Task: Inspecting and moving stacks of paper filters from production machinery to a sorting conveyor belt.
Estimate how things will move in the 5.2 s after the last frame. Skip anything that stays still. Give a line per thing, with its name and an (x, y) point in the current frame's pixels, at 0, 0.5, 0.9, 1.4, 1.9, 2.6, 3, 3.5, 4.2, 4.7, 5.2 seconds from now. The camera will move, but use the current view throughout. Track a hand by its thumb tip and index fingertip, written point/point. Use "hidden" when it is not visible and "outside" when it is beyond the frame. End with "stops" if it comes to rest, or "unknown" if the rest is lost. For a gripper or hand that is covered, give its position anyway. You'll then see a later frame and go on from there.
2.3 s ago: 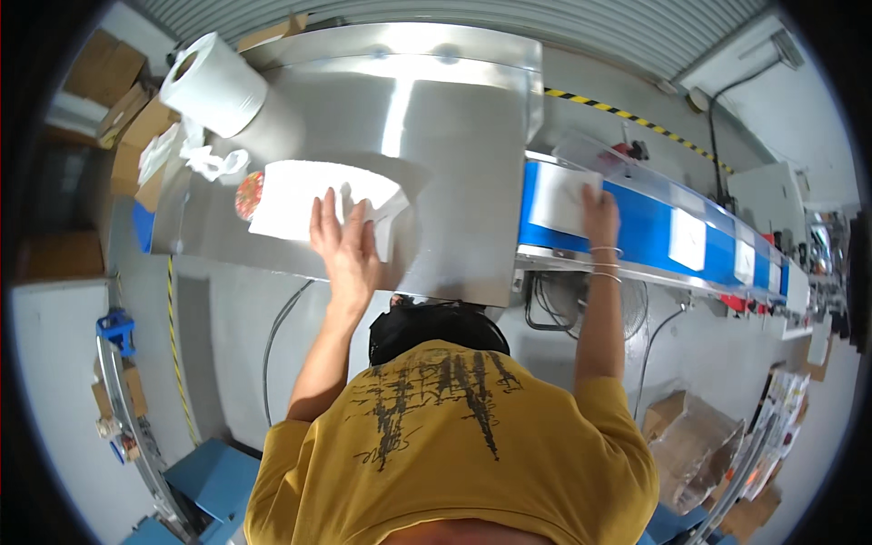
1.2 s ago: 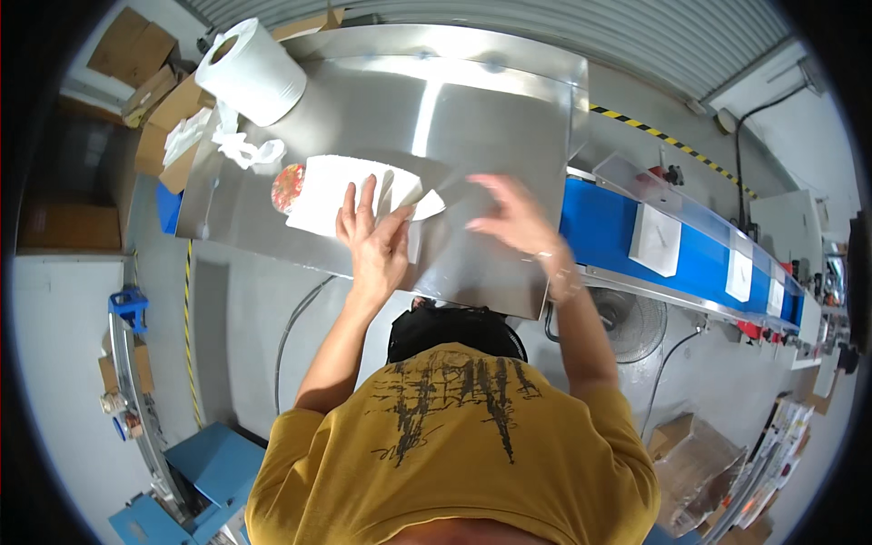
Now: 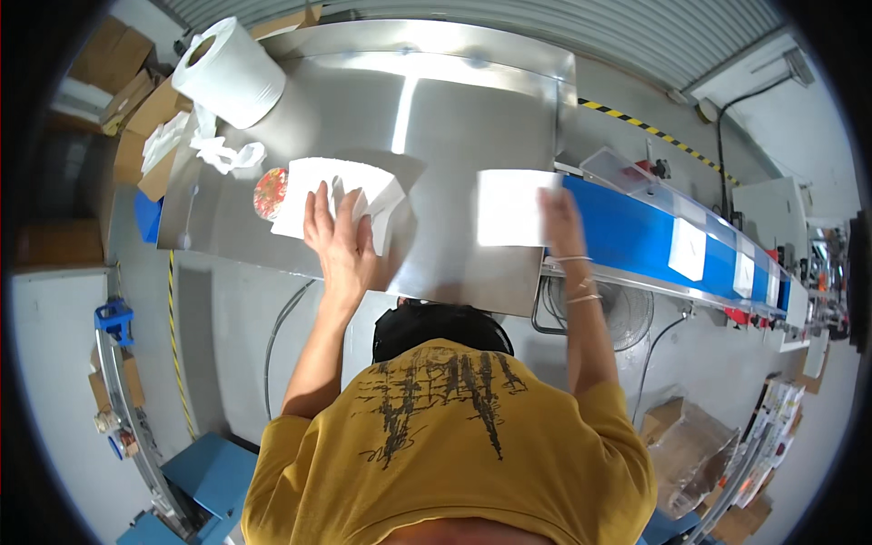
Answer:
fanned stack of white paper filters: (341, 199) (334, 198) (333, 197) (329, 196) (323, 196) (325, 192) (319, 191) (315, 180) (311, 190) (322, 192) (476, 239)
small square stack of white filters: (515, 207) (736, 282) (736, 282) (736, 282) (736, 282) (736, 282) hidden hidden hidden hidden hidden
small square stack of white filters: hidden hidden (534, 205) (747, 285) (747, 285) (747, 285) (747, 285) (747, 285) hidden hidden hidden
small square stack of white filters: hidden hidden hidden hidden (581, 214) (682, 258) (682, 258) (682, 258) (682, 258) hidden hidden
small square stack of white filters: hidden hidden hidden hidden hidden (525, 205) (624, 229) stops
small square stack of white filters: hidden hidden hidden hidden hidden hidden hidden (310, 208) (783, 306) stops
small square stack of white filters: hidden hidden hidden hidden hidden hidden hidden hidden hidden (481, 207) (668, 246)
left hand: (362, 223)/(358, 200) (370, 226)/(378, 209) (350, 218)/(345, 193) (362, 222)/(363, 207) (341, 216)/(343, 194) (331, 211)/(328, 188) (332, 214)/(336, 196) (328, 212)/(329, 191) (321, 212)/(324, 195) (307, 206)/(295, 185) (439, 254)/(446, 224)
right hand: (533, 196)/(539, 201) (428, 218)/(426, 172) (556, 215)/(558, 194) (407, 208)/(403, 171) (596, 208)/(614, 203) (553, 208)/(547, 192) (473, 194)/(481, 162) (390, 202)/(392, 181) (420, 200)/(417, 164) (500, 186)/(502, 186) (618, 219)/(643, 205)

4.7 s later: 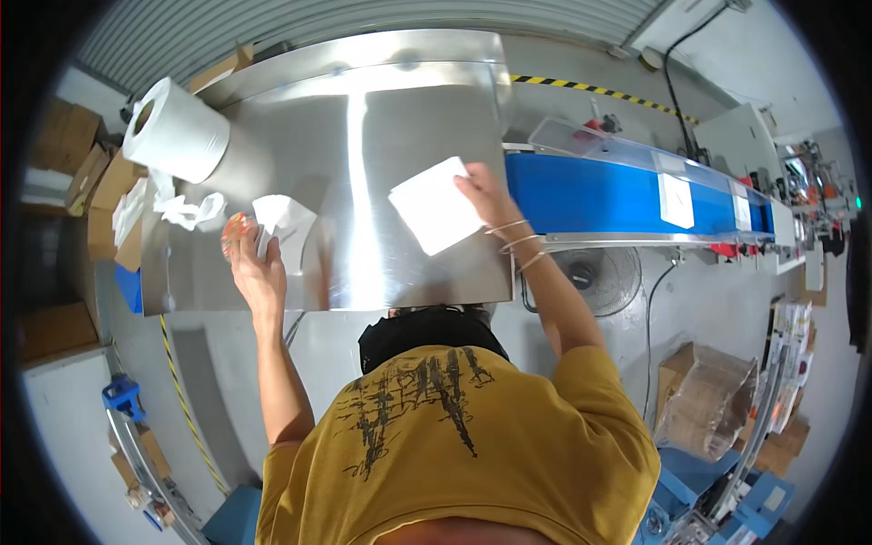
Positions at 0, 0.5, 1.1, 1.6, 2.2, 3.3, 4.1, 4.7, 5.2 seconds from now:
fanned stack of white paper filters: (283, 225) (435, 237) (424, 226) (424, 234) (550, 222) (716, 242) hidden hidden hidden
small square stack of white filters: (436, 204) (638, 200) (706, 213) (706, 213) (706, 213) hidden hidden hidden hidden
small square stack of white filters: hidden hidden (448, 246) (623, 191) (701, 207) (701, 207) hidden hidden hidden
left hand: (274, 241)/(259, 224) (410, 260)/(409, 229) (414, 263)/(413, 240) (389, 252)/(384, 229) (460, 242)/(458, 220) (485, 271)/(505, 242) (492, 542)/outside (537, 533)/(558, 536) outside
right hand: (457, 180)/(460, 179) (583, 185)/(605, 166) (453, 241)/(445, 216) (617, 177)/(643, 171) (547, 197)/(544, 197) (485, 327)/(510, 324) (379, 491)/(382, 492) (400, 529)/(400, 527) outside

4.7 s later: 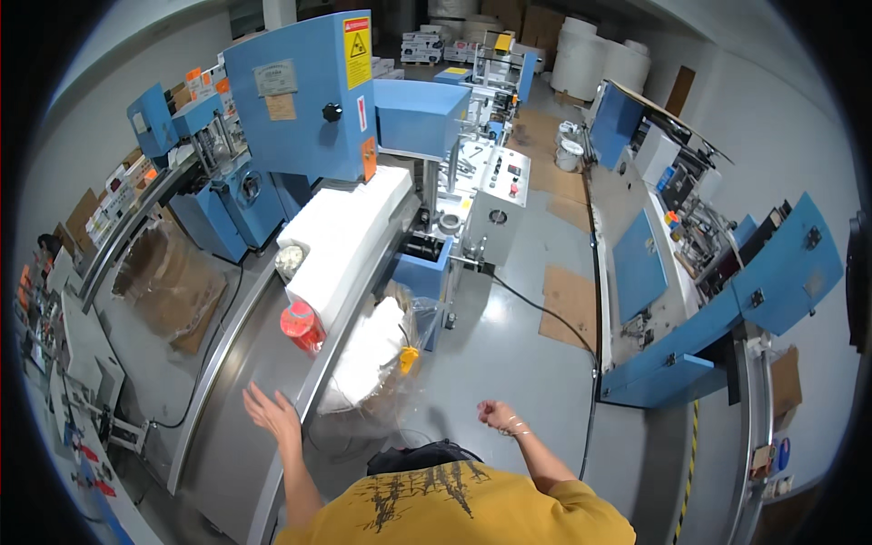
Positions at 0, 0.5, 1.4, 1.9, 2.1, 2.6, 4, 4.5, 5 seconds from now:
long row of white paper filters: (347, 248) (347, 248) (347, 248) (330, 257) (332, 263) (342, 255) (337, 260) (336, 268) (321, 293)
red cylindrical can: (302, 327) (302, 327) (305, 335) (266, 346) stops
left hand: (276, 394)/(249, 383) (289, 398)/(260, 385) (320, 341)/(290, 323) (332, 344)/(305, 332) (344, 337)/(315, 327) (335, 318)/(295, 322) (329, 318)/(293, 324) (314, 296)/(299, 314) (279, 354)/(269, 365)
right hand: (474, 415)/(476, 409) (334, 331)/(333, 319) (325, 326)/(306, 317) (329, 325)/(309, 317) (346, 312)/(328, 301) (394, 217)/(390, 198) (383, 221)/(384, 210) (368, 218)/(383, 212) (345, 243)/(356, 252)

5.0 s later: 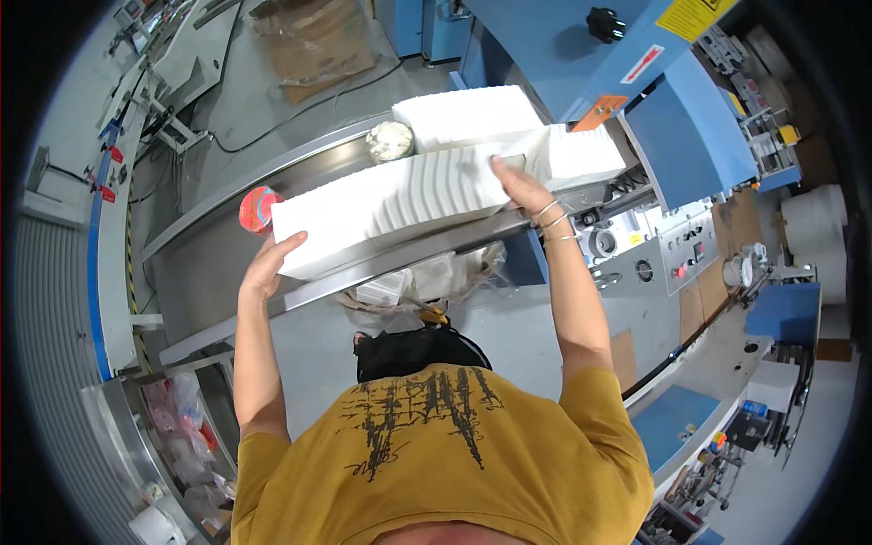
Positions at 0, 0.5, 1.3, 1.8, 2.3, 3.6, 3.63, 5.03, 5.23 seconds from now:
long row of white paper filters: (402, 203) (315, 235) (293, 225) (285, 237) (303, 221) (286, 230) (285, 230) (157, 287) (122, 378)
red cylindrical can: (260, 211) (260, 211) (246, 210) (248, 167) (431, 181) (502, 178) (502, 178) (502, 178) hidden
left hand: (304, 234)/(298, 219) (248, 264)/(247, 252) (240, 273)/(243, 259) (236, 267)/(239, 255) (219, 266)/(224, 265) (227, 262)/(234, 258) (226, 261)/(232, 260) (151, 346)/(138, 322) (136, 412)/(127, 398)
right hand: (481, 170)/(490, 177) (358, 208)/(373, 195) (229, 240)/(246, 193) (225, 208)/(217, 142) (418, 199)/(450, 158) (334, 174)/(367, 172) (331, 183)/(368, 173) (173, 280)/(172, 239) (129, 351)/(123, 317)

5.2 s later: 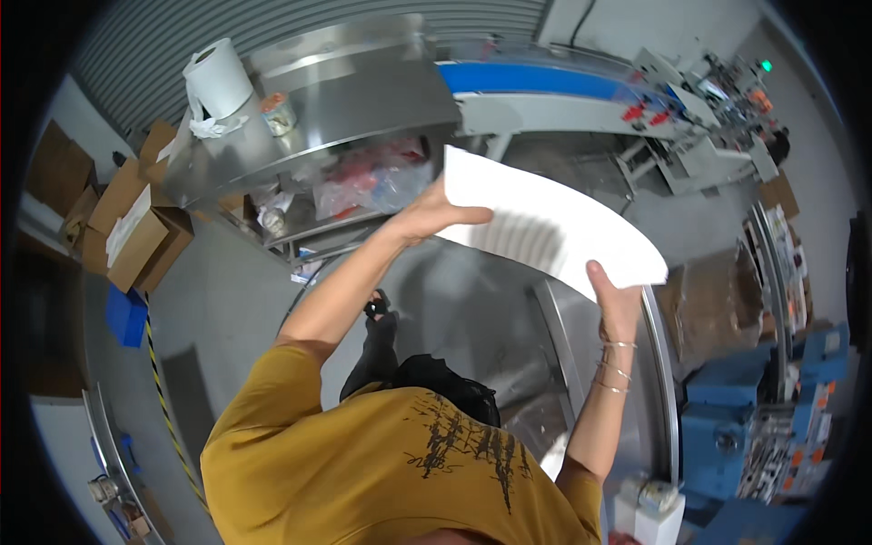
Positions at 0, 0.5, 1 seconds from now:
long row of white paper filters: (552, 221) (360, 103) (363, 95)
left hand: (490, 220)/(491, 180) (319, 101)/(323, 125) (382, 119)/(393, 140)
right hand: (592, 264)/(616, 245) (399, 79)/(410, 79) (340, 67)/(350, 53)

